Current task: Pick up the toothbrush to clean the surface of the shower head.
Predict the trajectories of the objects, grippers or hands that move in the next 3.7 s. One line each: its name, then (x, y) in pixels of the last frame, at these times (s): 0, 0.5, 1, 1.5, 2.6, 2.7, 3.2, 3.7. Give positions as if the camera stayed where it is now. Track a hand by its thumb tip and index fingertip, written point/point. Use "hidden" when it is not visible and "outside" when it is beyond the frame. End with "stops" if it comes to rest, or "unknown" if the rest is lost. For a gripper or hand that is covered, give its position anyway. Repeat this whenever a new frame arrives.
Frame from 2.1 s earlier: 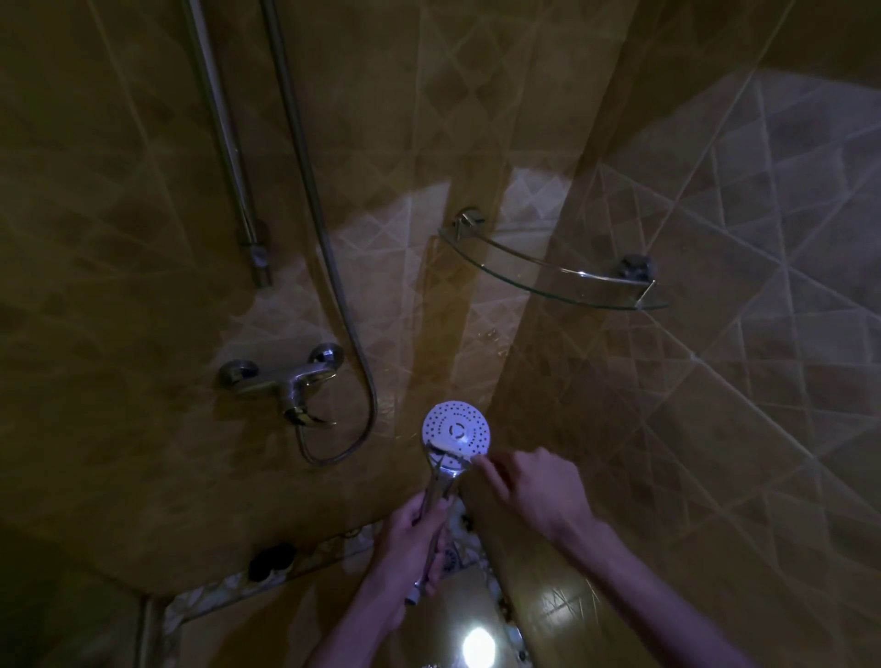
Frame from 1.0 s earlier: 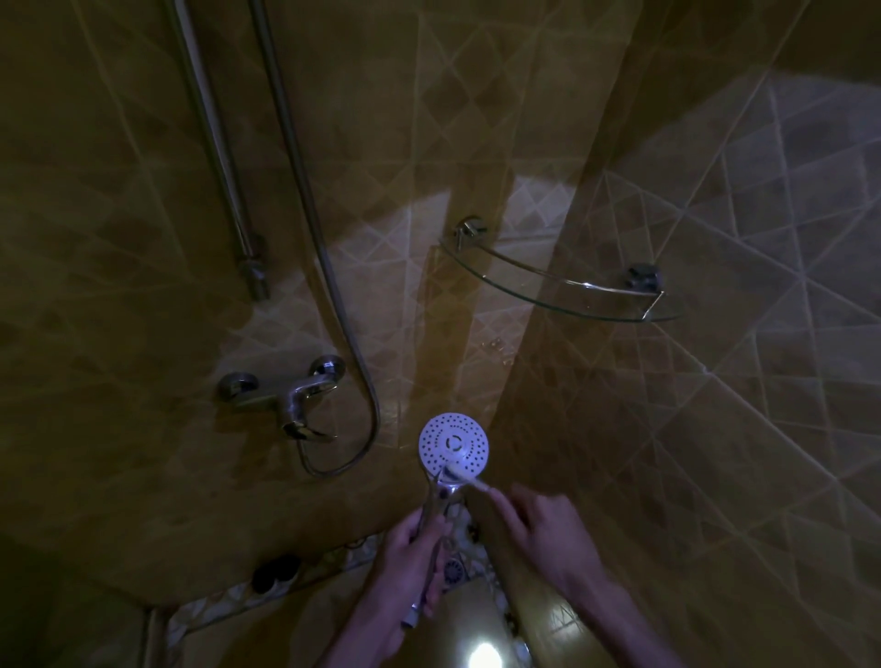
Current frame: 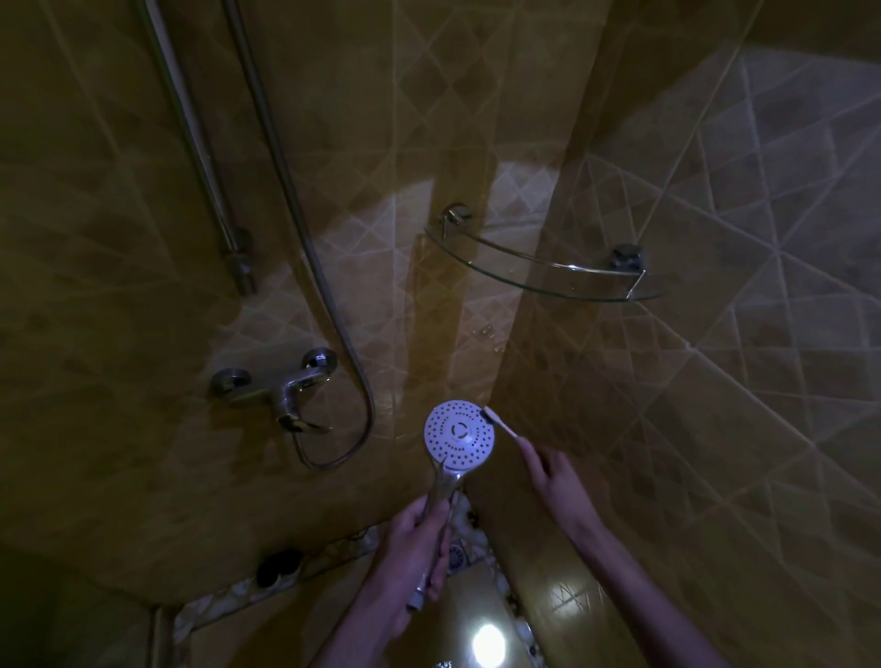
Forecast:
chrome handheld shower head: (456, 445) (443, 441) (444, 443) (449, 451) (440, 452) (437, 452) (439, 448) (438, 445)
white toothbrush: (513, 435) (483, 467) (474, 454) (477, 416) (469, 413) (458, 436) (467, 470) (477, 480)
left hand: (447, 504)/(449, 529) (435, 498)/(440, 515) (435, 504)/(440, 522) (439, 507)/(443, 527) (432, 507)/(439, 525) (430, 506)/(435, 524) (429, 506)/(437, 523) (429, 498)/(437, 523)
right hand: (517, 441)/(510, 462) (496, 476)/(516, 500) (485, 455)/(511, 474) (482, 414)/(507, 436) (473, 407)/(504, 427) (464, 427)/(500, 446) (484, 471)/(511, 486) (489, 485)/(510, 510)

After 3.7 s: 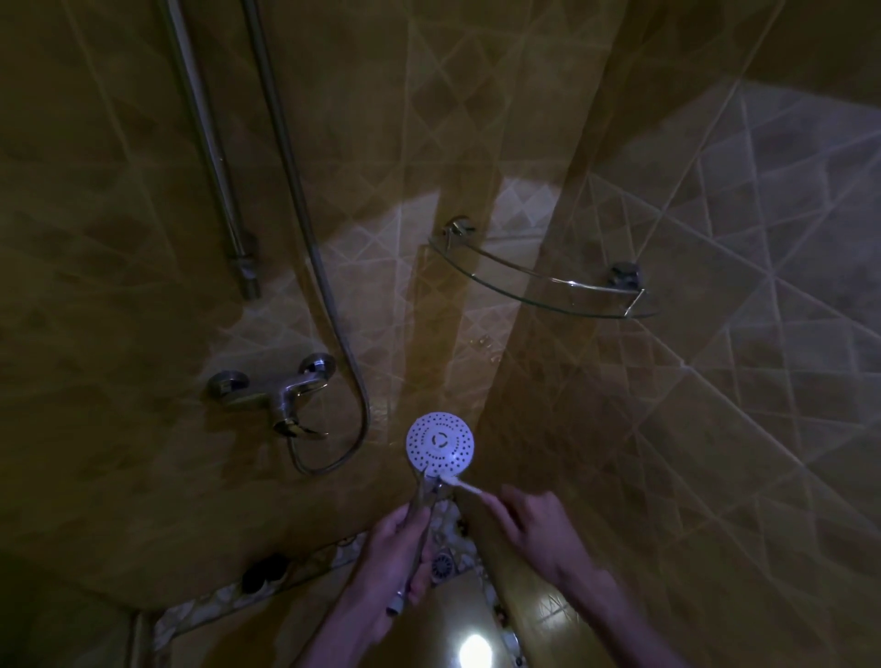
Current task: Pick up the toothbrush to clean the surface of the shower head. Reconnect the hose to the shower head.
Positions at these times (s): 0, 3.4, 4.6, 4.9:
chrome handheld shower head: (438, 455) (401, 377) outside outside
white toothbrush: (475, 490) (529, 246) hidden hidden
flexible metal shower hose: (315, 264) (315, 264) (315, 264) (327, 209)
left hand: (428, 508)/(434, 533) (397, 427)/(405, 435) outside outside
right hand: (487, 496)/(507, 522) (532, 256)/(541, 245) outside outside

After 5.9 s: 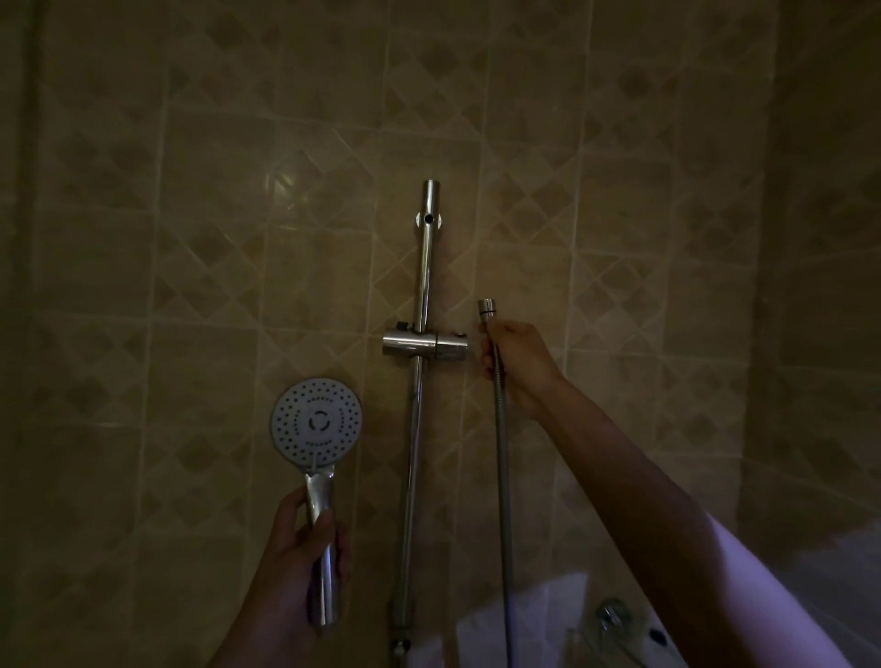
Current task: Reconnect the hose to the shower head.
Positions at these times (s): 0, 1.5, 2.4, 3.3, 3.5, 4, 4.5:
chrome handheld shower head: (317, 443) outside outside outside outside outside outside
flexible metal shower hose: (507, 537) outside outside outside outside outside outside
left hand: (334, 515)/(333, 487) outside outside outside outside outside outside
right hand: (489, 320)/(476, 332) outside outside outside outside outside outside

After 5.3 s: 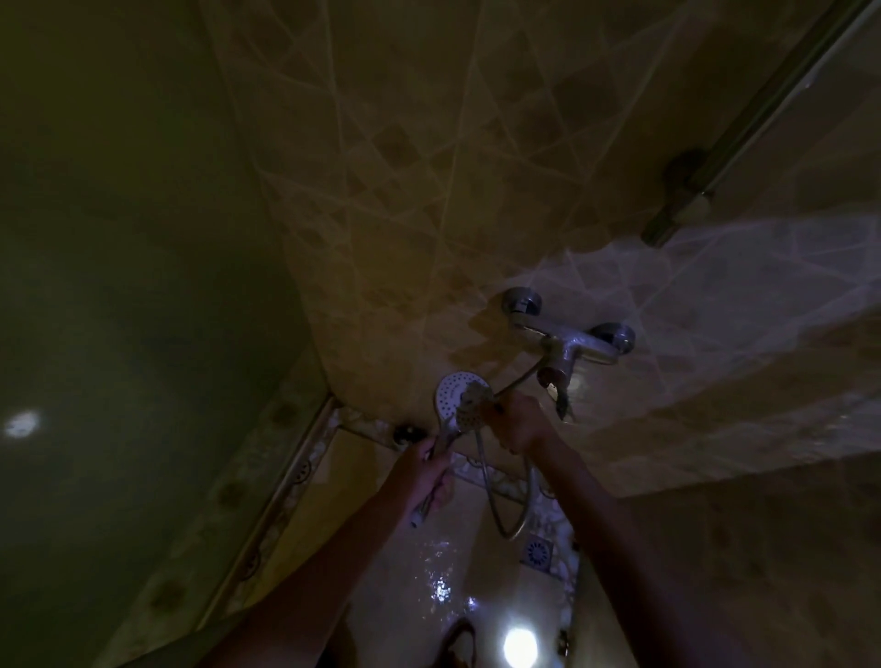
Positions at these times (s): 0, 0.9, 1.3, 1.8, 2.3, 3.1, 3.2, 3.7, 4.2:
flexible metal shower hose: (504, 534) (492, 541) (502, 545) (507, 538) (504, 542) (503, 550) (494, 553) (511, 552) (510, 560)
right hand: (482, 403)/(495, 428) (500, 412)/(515, 442) (489, 408)/(501, 436) (484, 424)/(495, 452) (492, 425)/(508, 456) (479, 413)/(489, 442) (480, 402)/(492, 430) (485, 425)/(487, 461) (492, 429)/(502, 460)

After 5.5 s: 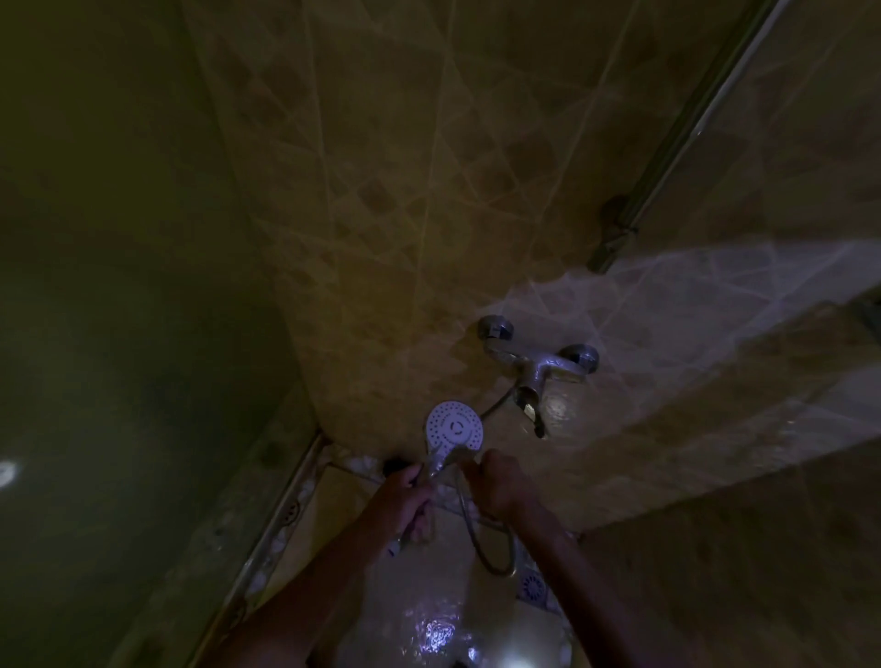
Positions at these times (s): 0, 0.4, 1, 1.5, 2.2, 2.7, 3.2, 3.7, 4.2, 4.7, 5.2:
chrome handheld shower head: (450, 438) (446, 442) (443, 447) (446, 447) (444, 455) (444, 459) (445, 466) (442, 458) (427, 438) (421, 432) (421, 422)
flexible metal shower hose: (493, 570) (473, 579) (475, 584) (479, 588) (479, 595) (492, 599) (488, 602) (479, 598) (484, 550) (531, 542) (476, 566)
left hand: (438, 488)/(439, 488) (436, 488)/(437, 490) (434, 498)/(440, 493) (433, 501)/(436, 501) (434, 507)/(437, 506) (428, 509)/(433, 507) (435, 514)/(439, 513) (436, 506)/(439, 507) (413, 479)/(415, 489) (411, 471)/(415, 482) (401, 463)/(411, 498)
right hand: (469, 456)/(476, 468) (477, 447)/(484, 460) (476, 462)/(482, 469) (458, 458)/(463, 480) (472, 466)/(475, 473) (468, 480)/(484, 501) (484, 469)/(505, 491) (478, 465)/(485, 481) (506, 425)/(517, 449) (512, 426)/(521, 432) (527, 454)/(530, 487)

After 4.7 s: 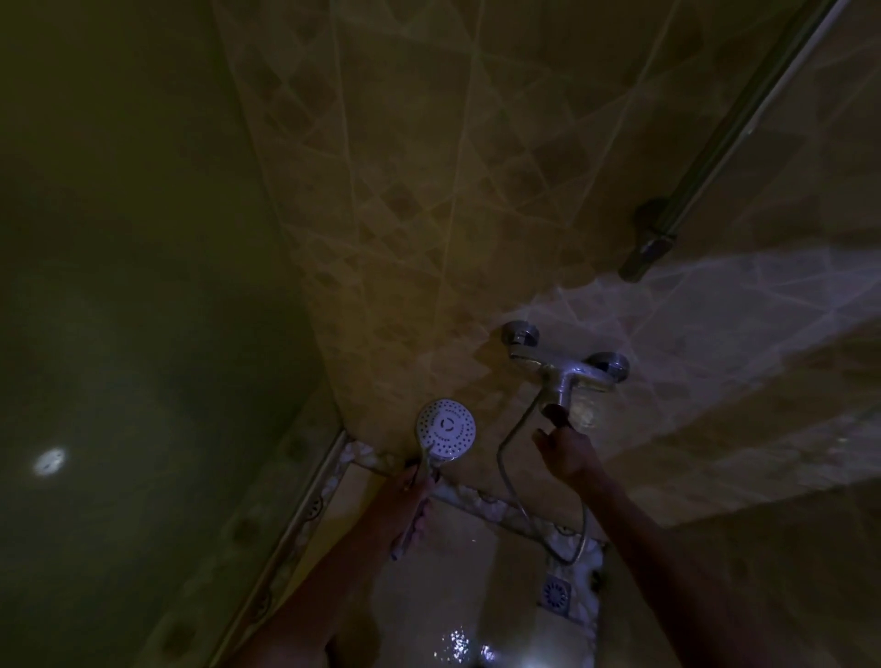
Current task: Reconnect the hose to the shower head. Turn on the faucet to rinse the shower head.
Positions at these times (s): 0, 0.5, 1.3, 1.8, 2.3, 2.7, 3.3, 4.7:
chrome handheld shower head: (443, 439) (443, 430) (530, 341) (589, 303) (590, 308) (570, 309) (543, 329) (591, 330)
flexible metal shower hose: (555, 555) (497, 579) (558, 657) outside outside outside outside outside
left hand: (433, 478)/(436, 489) (422, 471)/(432, 507) (528, 428)/(536, 415) (594, 404)/(603, 370) (599, 411)/(613, 379) (596, 406)/(602, 401) (604, 415)/(586, 395) (586, 398)/(593, 392)
right hand: (536, 435)/(546, 441) (552, 466)/(554, 500) (576, 516)/(571, 544) (582, 517)/(575, 540) (580, 512)/(569, 530) (583, 516)/(571, 536) (583, 530)/(571, 545) (575, 537)/(550, 552)

